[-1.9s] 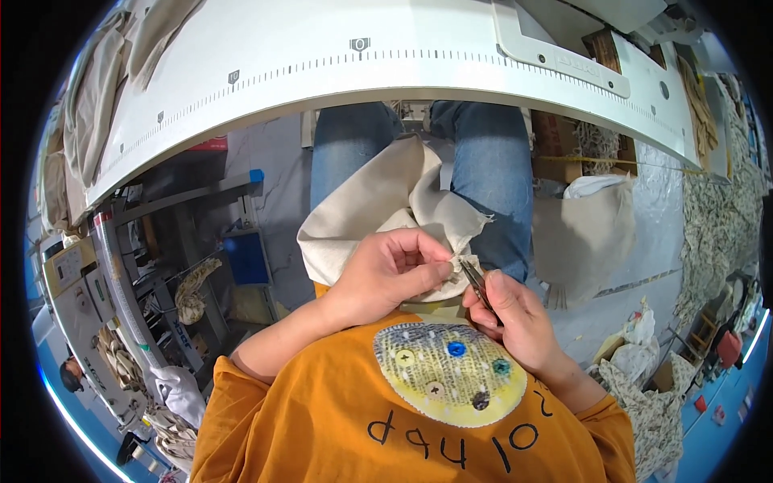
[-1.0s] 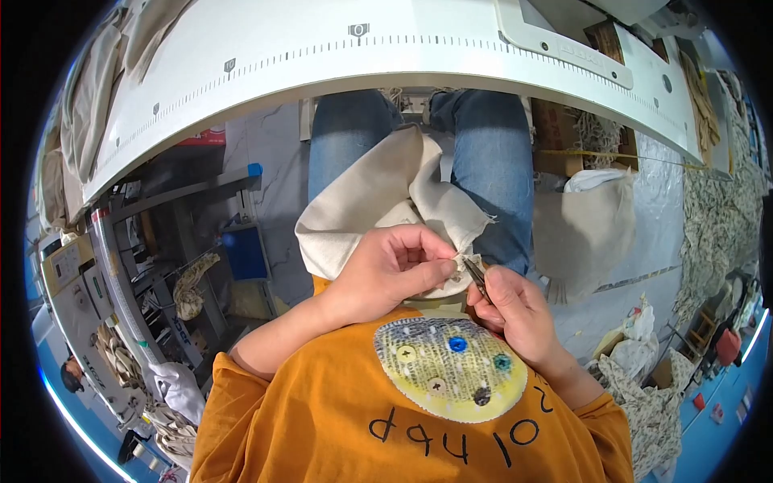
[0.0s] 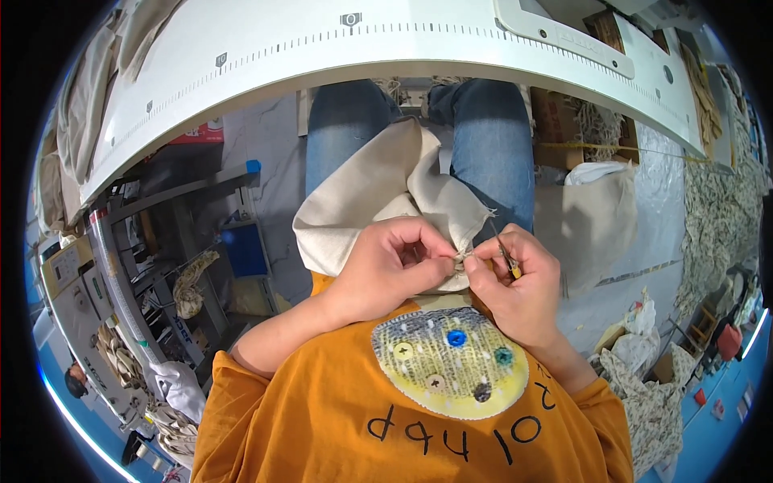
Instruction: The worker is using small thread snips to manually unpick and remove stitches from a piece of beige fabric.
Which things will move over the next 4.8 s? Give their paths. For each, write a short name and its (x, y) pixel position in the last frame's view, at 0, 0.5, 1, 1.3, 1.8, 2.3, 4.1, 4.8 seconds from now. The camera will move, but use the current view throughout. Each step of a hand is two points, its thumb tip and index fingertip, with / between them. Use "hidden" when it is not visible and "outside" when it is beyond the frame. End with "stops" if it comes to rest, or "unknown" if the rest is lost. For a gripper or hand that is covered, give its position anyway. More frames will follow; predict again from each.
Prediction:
small thread snips: (507, 256) (523, 277) (481, 276) (482, 275) (481, 277) (483, 278) (491, 272) (491, 273)
left hand: (444, 265)/(448, 259) (444, 252)/(451, 249) (446, 250)/(452, 247) (446, 251)/(453, 247) (449, 253)/(456, 249) (450, 255)/(457, 250) unknown
right hand: (469, 263)/(482, 258) (497, 275)/(494, 263) (495, 268)/(476, 300) (496, 269)/(475, 299) (496, 267)/(476, 299) (486, 283)/(480, 290) (507, 265)/(481, 294) (508, 263)/(480, 293)

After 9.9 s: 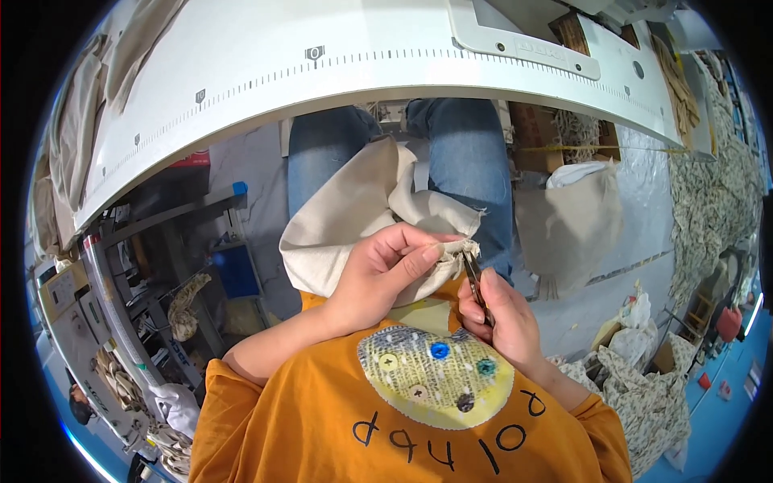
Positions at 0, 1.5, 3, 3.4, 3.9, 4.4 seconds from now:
small thread snips: (475, 284) (484, 273) (479, 284) (482, 283) (485, 281) (490, 270)
right hand: (493, 270)/(463, 295) (495, 267)/(476, 286) (494, 289)/(472, 295) (496, 274)/(470, 293) (499, 272)/(473, 290) (499, 272)/(482, 292)

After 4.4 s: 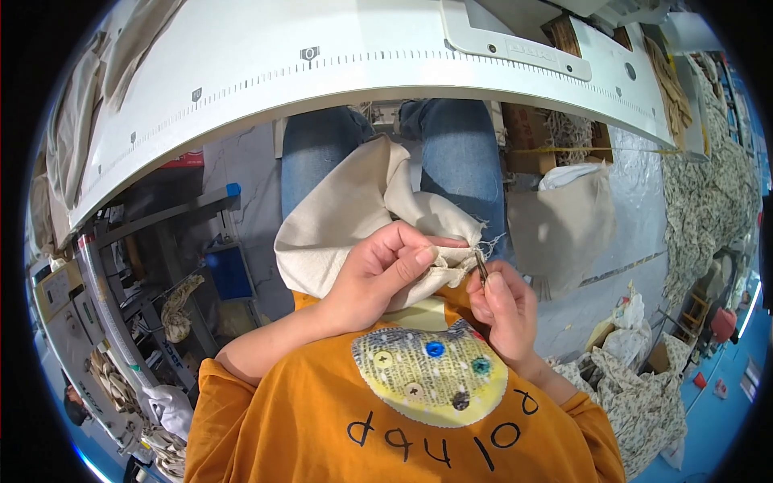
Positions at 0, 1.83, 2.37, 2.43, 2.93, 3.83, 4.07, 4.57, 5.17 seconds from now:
small thread snips: (482, 269) (479, 277) (483, 264) (490, 263) (523, 252) (481, 281) (484, 278) (523, 277) (529, 262)
right hand: (490, 271)/(473, 291) (494, 265)/(462, 287) (494, 266)/(470, 285) (502, 269)/(478, 286) (485, 249)/(486, 256) (498, 268)/(468, 291) (501, 266)/(469, 291) (528, 277)/(506, 278) (498, 250)/(499, 248)

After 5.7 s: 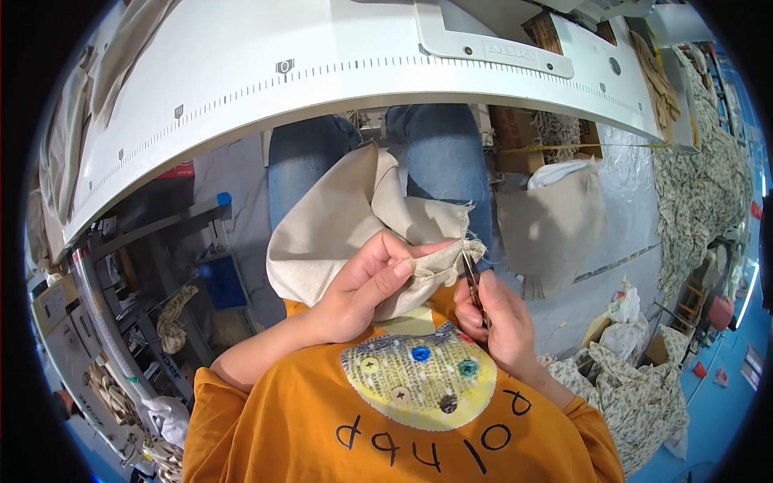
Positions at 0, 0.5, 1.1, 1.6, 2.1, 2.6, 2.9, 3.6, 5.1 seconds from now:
small thread snips: (473, 285) (475, 285) (476, 283) (483, 276) (503, 286) (529, 256) (502, 260) (466, 292) (499, 280)
right hand: (489, 275)/(462, 301) (489, 275)/(461, 300) (491, 272)/(461, 298) (493, 275)/(471, 306) (510, 272)/(484, 294) (492, 256)/(491, 263) (465, 263)/(471, 275) (482, 281)/(451, 312) (463, 272)/(473, 269)

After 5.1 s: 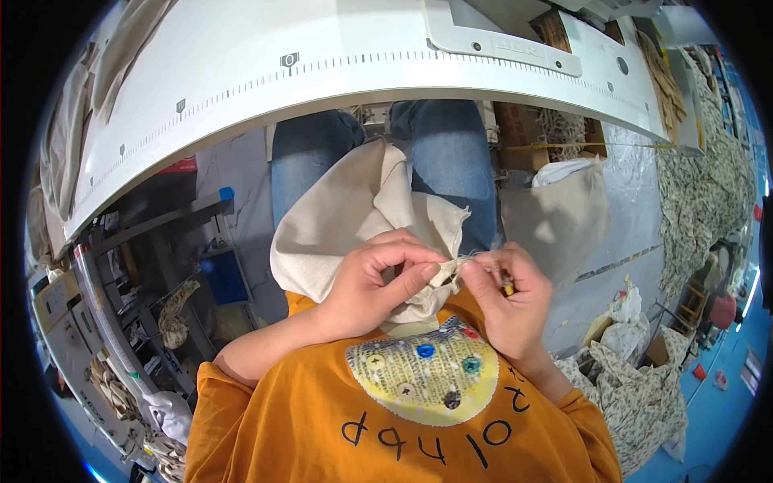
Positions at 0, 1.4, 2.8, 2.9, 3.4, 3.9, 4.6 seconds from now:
small thread snips: (504, 278) (469, 287) (469, 285) (467, 283) (470, 282) (502, 270) (461, 286)
left hand: (431, 272)/(441, 265) (425, 262)/(445, 255) (427, 265)/(446, 255) (429, 264)/(447, 256) (429, 270)/(449, 259) (431, 271)/(445, 262) (418, 256)/(437, 252)
right hand: (468, 270)/(478, 267) (483, 270)/(457, 301) (480, 272)/(458, 301) (480, 273)/(458, 301) (484, 269)/(460, 300) (462, 264)/(470, 259) (475, 278)/(454, 305)

